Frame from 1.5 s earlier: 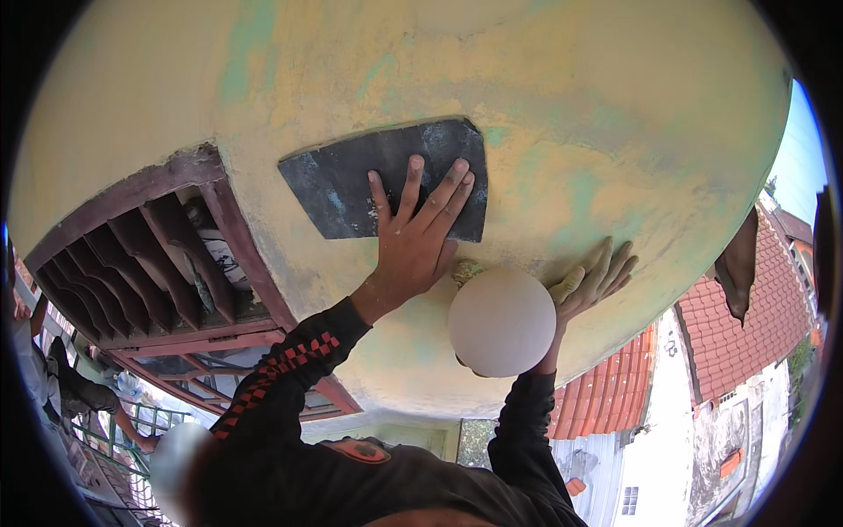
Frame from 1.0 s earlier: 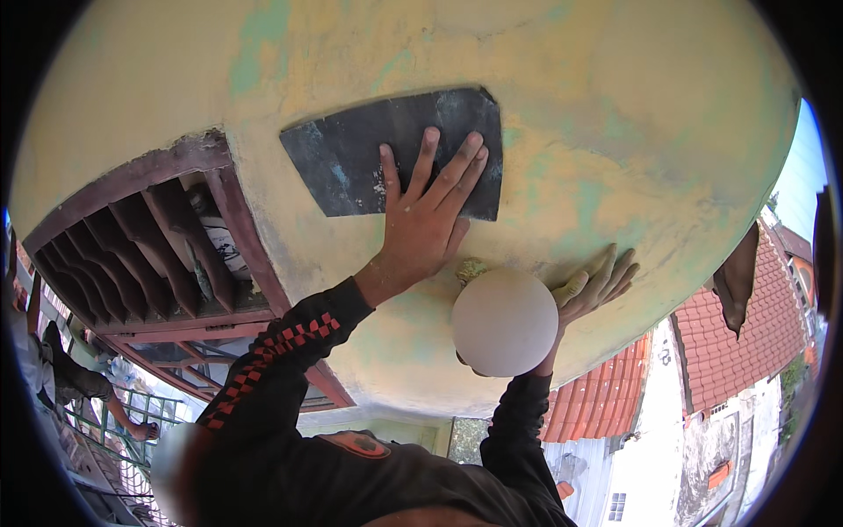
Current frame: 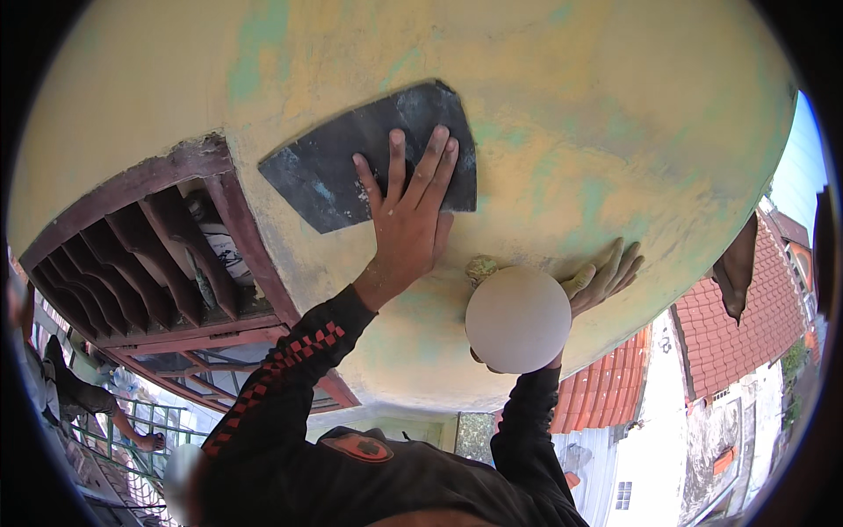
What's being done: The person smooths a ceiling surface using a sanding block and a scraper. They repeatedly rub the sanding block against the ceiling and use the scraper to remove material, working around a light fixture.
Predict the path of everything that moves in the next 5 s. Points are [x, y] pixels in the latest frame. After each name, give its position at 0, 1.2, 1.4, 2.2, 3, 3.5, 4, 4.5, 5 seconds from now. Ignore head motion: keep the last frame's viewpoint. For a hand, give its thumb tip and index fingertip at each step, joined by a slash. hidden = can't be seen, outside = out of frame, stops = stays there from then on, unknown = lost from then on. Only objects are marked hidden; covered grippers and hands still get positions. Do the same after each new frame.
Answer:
dark gray sandpaper sheet: [373, 158] [399, 409] [425, 402] [472, 420] [482, 418] [425, 396] [424, 366] [420, 285] [409, 318]
left hand: [437, 201]/[448, 145] [379, 382]/[383, 395] [405, 386]/[413, 384] [418, 300]/[412, 254] [409, 350]/[417, 312] [393, 386]/[399, 359] [313, 318]/[303, 279] [297, 271]/[270, 233] [299, 271]/[273, 235]
right hand: [598, 268]/[621, 240] [432, 422]/[427, 406] [438, 421]/[436, 405] [486, 434]/[499, 426] [497, 427]/[503, 420] [446, 405]/[441, 394] [390, 381]/[400, 358] [375, 289]/[398, 260] [374, 318]/[387, 294]

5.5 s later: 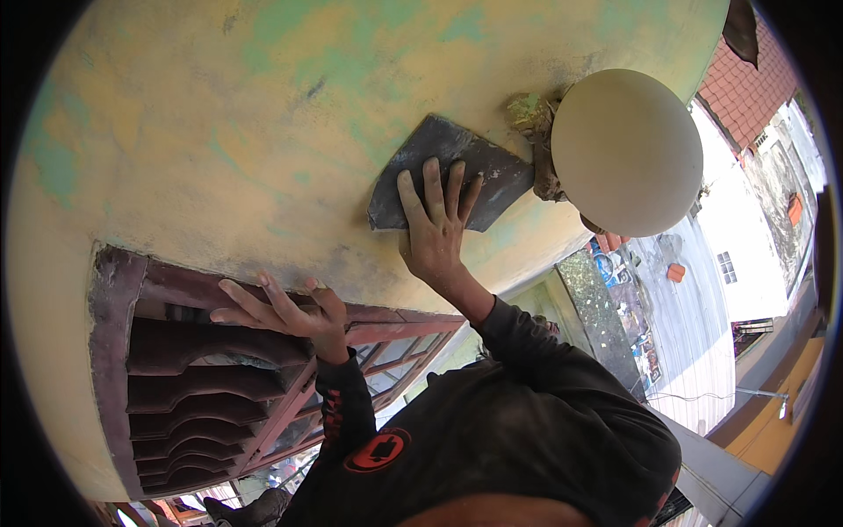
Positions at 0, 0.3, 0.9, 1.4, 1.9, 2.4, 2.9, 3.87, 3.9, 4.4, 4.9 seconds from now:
dark gray sandpaper sheet: [448, 177] [439, 163] [443, 184] [450, 219] [439, 210] [454, 199] [427, 220] [452, 222] [457, 206] [455, 230] [438, 194]
left hand: [312, 279]/[254, 266] [312, 278]/[260, 257] [310, 277]/[274, 251] [306, 279]/[268, 255] [308, 283]/[268, 257] [310, 286]/[269, 260] [302, 286]/[262, 253] [312, 295]/[275, 264] [311, 296]/[275, 264] [313, 286]/[275, 253] [303, 290]/[260, 255]
right hand: [407, 229]/[398, 186] [395, 222]/[387, 173] [402, 225]/[392, 179] [414, 250]/[407, 214] [400, 248]/[395, 206] [407, 234]/[406, 192] [394, 241]/[384, 207] [421, 247]/[421, 205] [420, 237]/[423, 192] [420, 257]/[420, 220] [392, 226]/[393, 175]

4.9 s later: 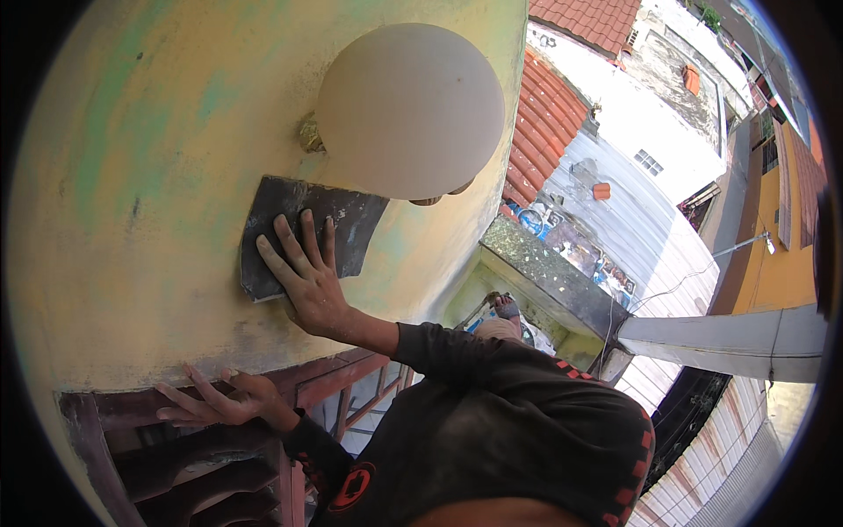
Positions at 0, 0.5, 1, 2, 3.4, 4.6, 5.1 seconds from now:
dark gray sandpaper sheet: [310, 236] [354, 266] [354, 211] [320, 240] [301, 255] [262, 247] [326, 277]
left hand: [226, 376]/[181, 361] [227, 371]/[185, 357] [229, 372]/[188, 357] [230, 366]/[196, 351] [232, 375]/[203, 358] [209, 366]/[172, 354] [210, 370]/[173, 353]
right hand: [286, 283]/[260, 239] [338, 303]/[321, 268] [332, 261]/[329, 208] [302, 284]/[283, 244] [292, 297]/[259, 272] [260, 293]/[223, 254] [310, 304]/[281, 277]

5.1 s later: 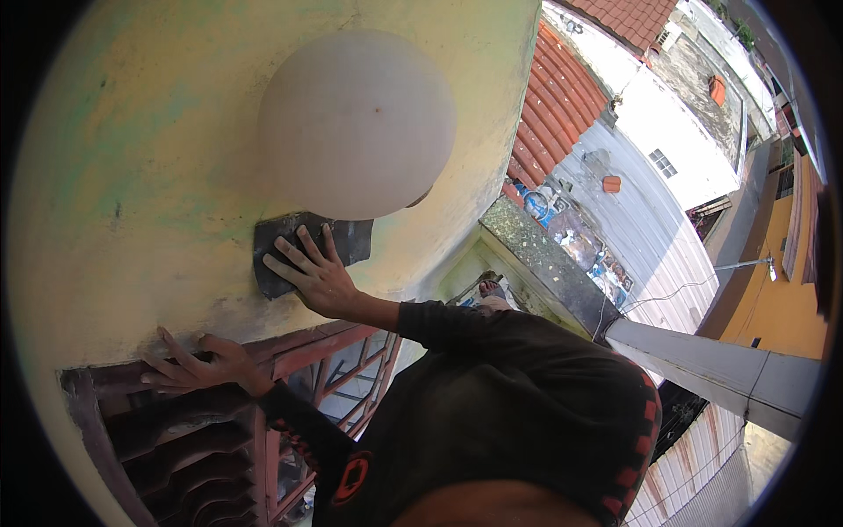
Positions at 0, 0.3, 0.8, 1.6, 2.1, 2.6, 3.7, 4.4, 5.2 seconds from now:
dark gray sandpaper sheet: [308, 252] [327, 236] [366, 248] [487, 226] [477, 223] [481, 220] [478, 232] [409, 290] [400, 317]
left hand: [191, 337]/[158, 322] [199, 334]/[169, 315] [210, 331]/[180, 316] [324, 205]/[252, 200] unknown
right hand: [292, 276]/[264, 251] [304, 273]/[279, 243] [376, 280]/[345, 260] [483, 231]/[476, 207] [473, 224]/[468, 207] [475, 214]/[470, 198] [476, 229]/[468, 209] [432, 253]/[425, 234] [408, 310]/[404, 312]

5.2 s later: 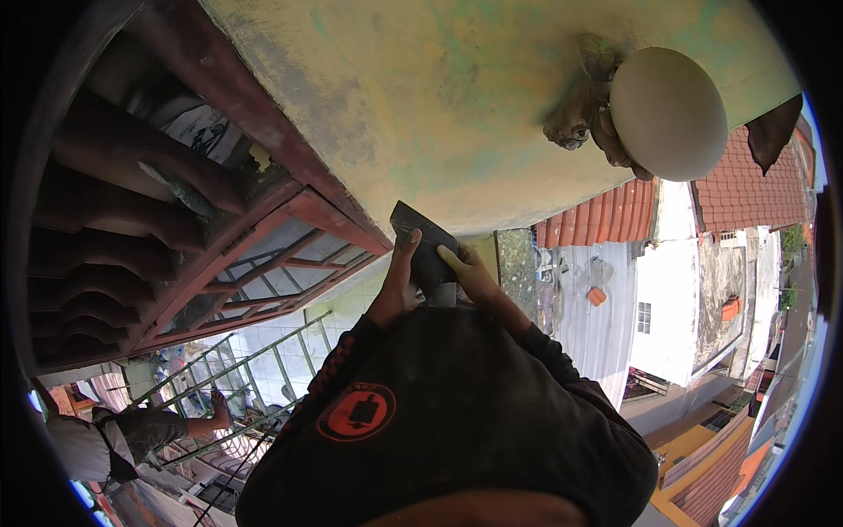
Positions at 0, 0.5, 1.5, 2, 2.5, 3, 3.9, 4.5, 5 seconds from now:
dark gray sandpaper sheet: [425, 249] [400, 263] [320, 329] [321, 327] [335, 319] [322, 322] [326, 315] stops
metal scraper with green handle: [179, 190] [179, 190] [171, 175] [253, 280] [416, 209] [428, 187] [420, 189] stops
left hand: [416, 234]/[415, 226] [399, 247]/[388, 230] [289, 316]/[292, 312] [284, 293]/[302, 302] [336, 274]/[326, 288] [314, 277]/[310, 294] [315, 271]/[314, 293] stops
right hand: [440, 248]/[430, 248] [433, 246]/[434, 232] [178, 214]/[202, 170] [271, 283]/[253, 268] [417, 225]/[427, 235] [427, 196]/[439, 211] [414, 199]/[415, 208] [407, 196]/[409, 205] [406, 191]/[407, 202]

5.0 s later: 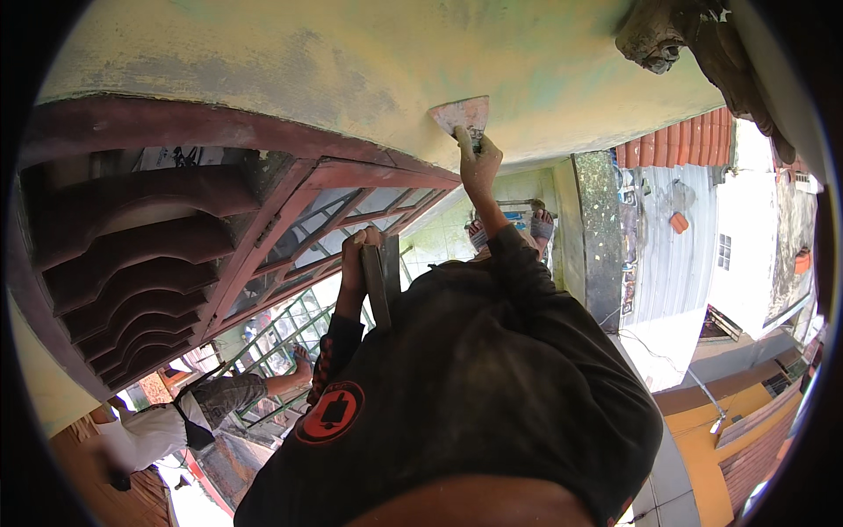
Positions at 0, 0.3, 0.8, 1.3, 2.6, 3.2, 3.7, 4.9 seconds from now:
metal scraper with green handle: [466, 123] [470, 129] [467, 132] [465, 120] [416, 127] [400, 118] [404, 116] [487, 109]
left hand: [361, 234]/[367, 255] [360, 235]/[369, 257] [356, 241]/[367, 263] [357, 238]/[368, 260] [347, 239]/[362, 260] stops
right hand: [459, 129]/[463, 140] [462, 135]/[464, 146] [456, 136]/[455, 145] [456, 129]/[453, 144] [407, 136]/[416, 152] [389, 127]/[397, 143] [403, 129]/[414, 143] [478, 111]/[480, 129]

